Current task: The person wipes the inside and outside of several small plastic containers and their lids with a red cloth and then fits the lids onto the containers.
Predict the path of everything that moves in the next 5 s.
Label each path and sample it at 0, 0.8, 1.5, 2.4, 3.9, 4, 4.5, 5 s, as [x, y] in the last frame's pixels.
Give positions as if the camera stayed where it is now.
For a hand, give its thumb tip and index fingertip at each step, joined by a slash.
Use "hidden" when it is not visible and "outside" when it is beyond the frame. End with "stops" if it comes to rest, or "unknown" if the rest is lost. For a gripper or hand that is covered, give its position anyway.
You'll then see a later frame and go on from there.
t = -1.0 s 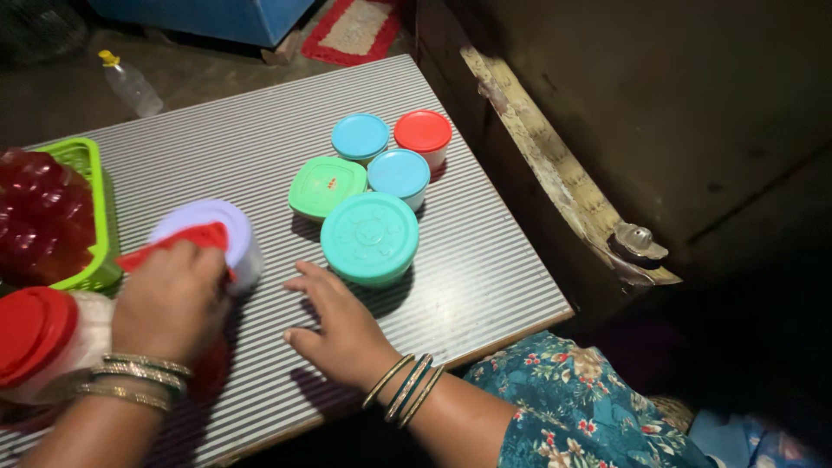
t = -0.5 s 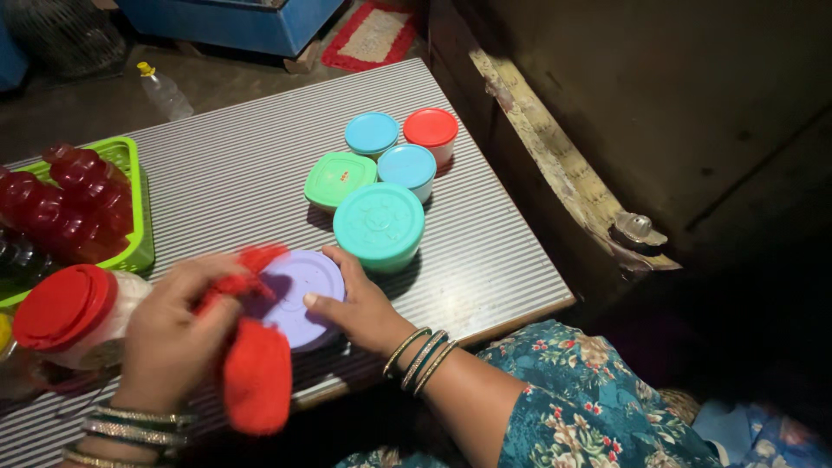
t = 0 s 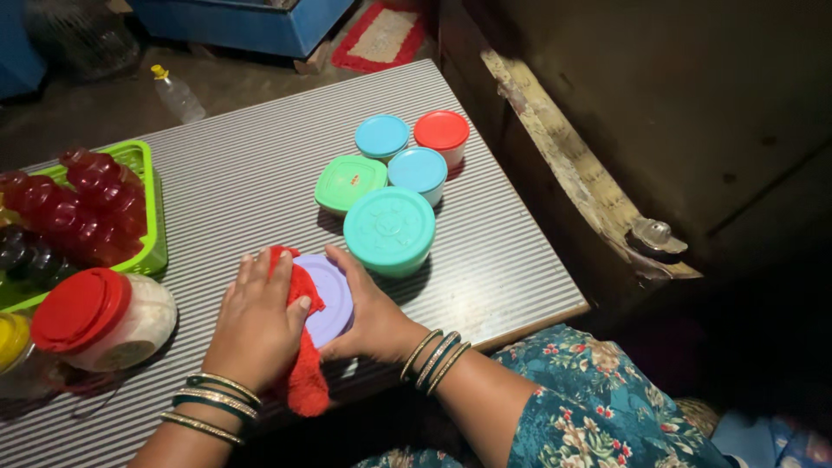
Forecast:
red cloth: [302, 331] [299, 335] [304, 339] [303, 317] [305, 330] [303, 334] [297, 338] [282, 351]
left hand: [305, 302]/[283, 253] [300, 351]/[329, 327] [331, 303]/[300, 286] [352, 309]/[342, 277] [318, 307]/[338, 277] [312, 298]/[330, 262] [318, 306]/[339, 282] [276, 295]/[282, 267]
right hand: [318, 362]/[332, 245] [319, 355]/[334, 246] [326, 349]/[328, 254] [321, 326]/[330, 251] [321, 355]/[329, 252] [322, 355]/[330, 252] [317, 363]/[327, 253] [312, 363]/[328, 251]

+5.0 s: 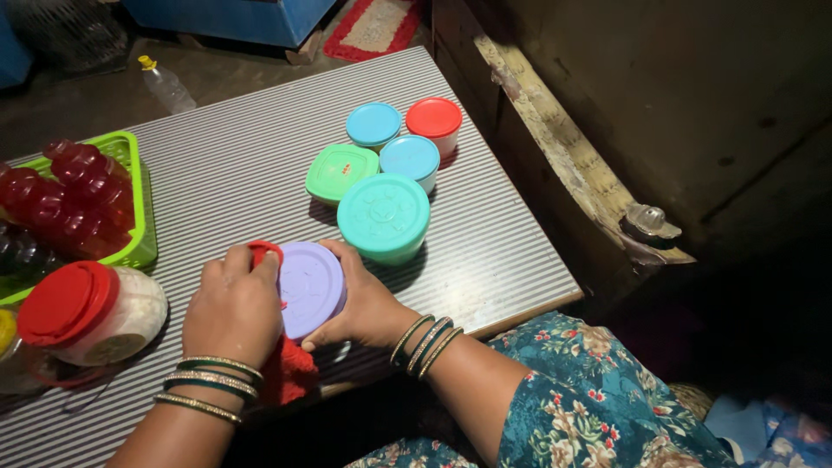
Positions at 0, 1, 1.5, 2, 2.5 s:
red cloth: [277, 341] [305, 351] [268, 359] [258, 354] [246, 332]
left hand: [270, 285]/[276, 257] [323, 322]/[338, 291] [254, 353]/[279, 333] [247, 329]/[269, 290] [257, 317]/[275, 281]

